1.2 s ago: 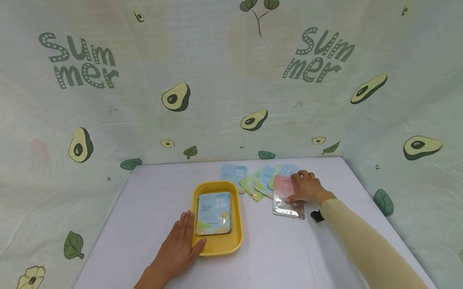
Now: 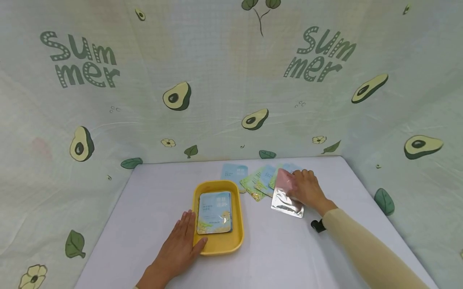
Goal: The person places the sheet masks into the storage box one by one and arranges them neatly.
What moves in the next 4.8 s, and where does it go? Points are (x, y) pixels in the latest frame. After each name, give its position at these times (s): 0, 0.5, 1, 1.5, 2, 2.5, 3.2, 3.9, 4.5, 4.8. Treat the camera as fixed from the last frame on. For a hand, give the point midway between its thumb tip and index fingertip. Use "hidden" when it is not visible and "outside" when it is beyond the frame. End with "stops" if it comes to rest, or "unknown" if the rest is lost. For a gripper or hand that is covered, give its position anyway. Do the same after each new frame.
pink and silver sheet mask packet: (288, 193) (287, 195) (288, 192) (280, 197) (281, 192) (282, 192) (272, 187) (228, 201) (212, 210) (213, 210)
right hand: (295, 187) (292, 181) (297, 177) (292, 186) (294, 181) (290, 184) (279, 176) (232, 187) (217, 197) (217, 198)

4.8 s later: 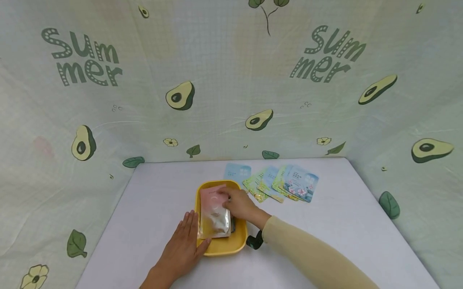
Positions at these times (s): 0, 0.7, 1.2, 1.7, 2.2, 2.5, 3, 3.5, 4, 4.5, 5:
blue sheet mask packet with pink flowers: (301, 184) (301, 184) (301, 184) (301, 183) (295, 188) (295, 190) stops
right hand: (220, 200) (248, 182) (287, 184) (291, 192) (288, 208) (292, 201) (295, 188) (298, 190) (305, 185) (304, 186) (301, 185)

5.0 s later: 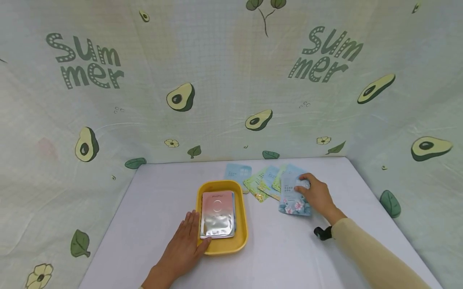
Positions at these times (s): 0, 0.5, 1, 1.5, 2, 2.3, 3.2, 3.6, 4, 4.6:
blue sheet mask packet with pink flowers: (295, 193) (288, 194) (280, 191) (268, 187) (237, 193) (224, 201) (218, 211) stops
right hand: (301, 185) (299, 187) (291, 183) (278, 179) (245, 184) (231, 190) (222, 199) (223, 198) (232, 188) (275, 186)

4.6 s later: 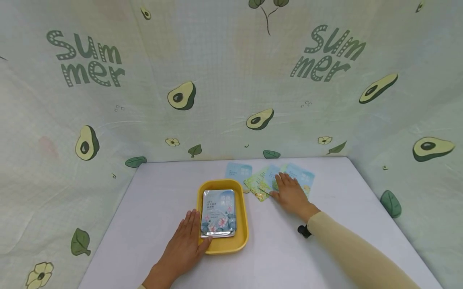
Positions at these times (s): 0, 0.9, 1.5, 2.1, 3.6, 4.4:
light blue sheet mask packet with yellow flowers: (299, 181) (295, 189) (295, 194) (293, 194) (291, 188) (287, 190)
right hand: (276, 186) (284, 212) (298, 189) (297, 189) (298, 179) (297, 183)

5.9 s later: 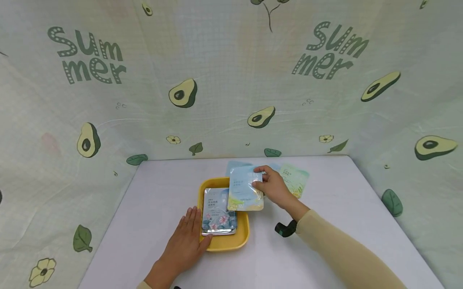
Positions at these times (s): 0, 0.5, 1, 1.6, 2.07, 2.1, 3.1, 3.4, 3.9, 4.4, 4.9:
light blue sheet mask packet with yellow flowers: (246, 189) (221, 202) (218, 206) stops
light green sheet mask packet: (292, 181) (292, 181) (292, 181) (292, 181) (292, 181) (292, 181) (292, 183) (290, 189) stops
right hand: (254, 179) (227, 191) (223, 195) (226, 193) (259, 175) (263, 175) (282, 197) (284, 206) (293, 185) stops

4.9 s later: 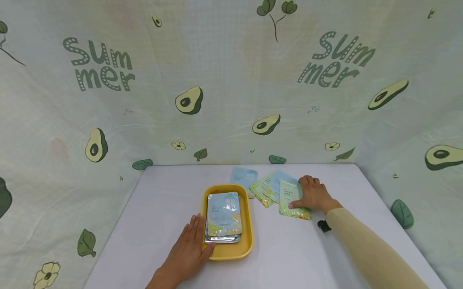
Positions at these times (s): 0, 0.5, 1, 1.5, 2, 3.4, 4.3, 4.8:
light green sheet mask packet: (294, 199) (294, 199) (295, 193) (295, 195) (292, 197) (242, 198) (224, 212) (224, 213)
right hand: (298, 195) (297, 194) (301, 184) (302, 184) (300, 187) (248, 186) (227, 199) (228, 200)

